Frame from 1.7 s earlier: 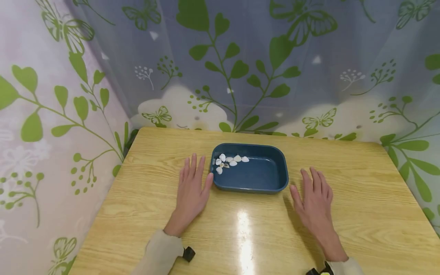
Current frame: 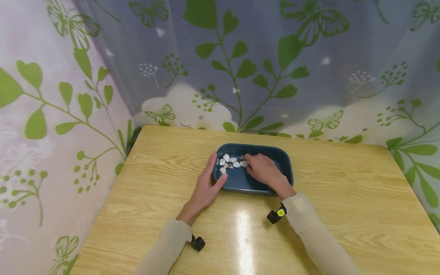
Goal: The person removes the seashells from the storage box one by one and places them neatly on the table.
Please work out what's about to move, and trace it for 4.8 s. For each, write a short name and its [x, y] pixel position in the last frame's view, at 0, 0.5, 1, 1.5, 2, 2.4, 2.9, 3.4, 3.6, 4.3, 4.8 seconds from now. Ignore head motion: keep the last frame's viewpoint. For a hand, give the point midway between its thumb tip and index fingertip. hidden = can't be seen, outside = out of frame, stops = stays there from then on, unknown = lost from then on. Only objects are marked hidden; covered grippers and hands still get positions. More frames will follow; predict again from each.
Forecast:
white seashell: [244, 163] [244, 166] [246, 168] [247, 171] [246, 172] [246, 174] [245, 174] [245, 175] [244, 176] [243, 178] [238, 191]
right hand: [243, 162] [241, 164] [243, 167] [245, 170] [245, 171] [245, 172] [245, 172] [245, 173] [244, 174] [244, 177] [239, 189]

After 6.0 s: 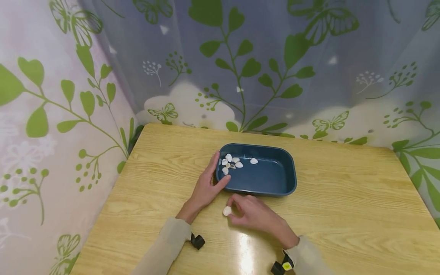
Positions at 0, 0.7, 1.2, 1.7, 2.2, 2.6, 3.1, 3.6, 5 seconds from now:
white seashell: [254, 161] [254, 161] [254, 161] [254, 161] [254, 161] [254, 161] [254, 161] [254, 171] [255, 174]
right hand: [228, 207] [229, 207] [227, 207] [230, 205] [243, 192] [252, 171] [253, 162] [253, 169] [253, 174]

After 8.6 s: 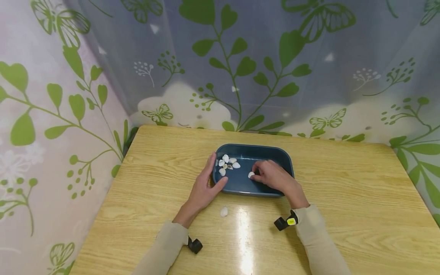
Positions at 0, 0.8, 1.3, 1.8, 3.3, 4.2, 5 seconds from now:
white seashell: [251, 175] [251, 175] [251, 175] [251, 175] [246, 186] [236, 213] [236, 212]
right hand: [249, 174] [249, 174] [249, 174] [249, 174] [246, 185] [236, 209] [236, 199]

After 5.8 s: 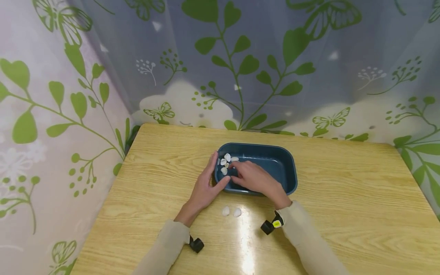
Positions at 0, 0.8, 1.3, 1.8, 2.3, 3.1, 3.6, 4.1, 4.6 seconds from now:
off-white seashell: [224, 171] [228, 177] [231, 180] [236, 179] [238, 180] [240, 180] [243, 178] [245, 177] [249, 180]
right hand: [229, 172] [226, 177] [230, 178] [235, 176] [236, 177] [238, 178] [241, 177] [244, 176] [248, 179]

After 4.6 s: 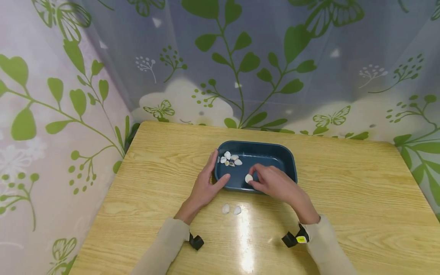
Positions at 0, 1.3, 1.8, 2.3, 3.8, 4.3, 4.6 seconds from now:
off-white seashell: [249, 179] [248, 211] stops
white seashell: [238, 162] [238, 162] [238, 162] [238, 162] [239, 164] [244, 169] [244, 169]
right hand: [248, 177] [248, 207] [248, 204] [251, 189] [238, 166] [243, 168] [243, 167]

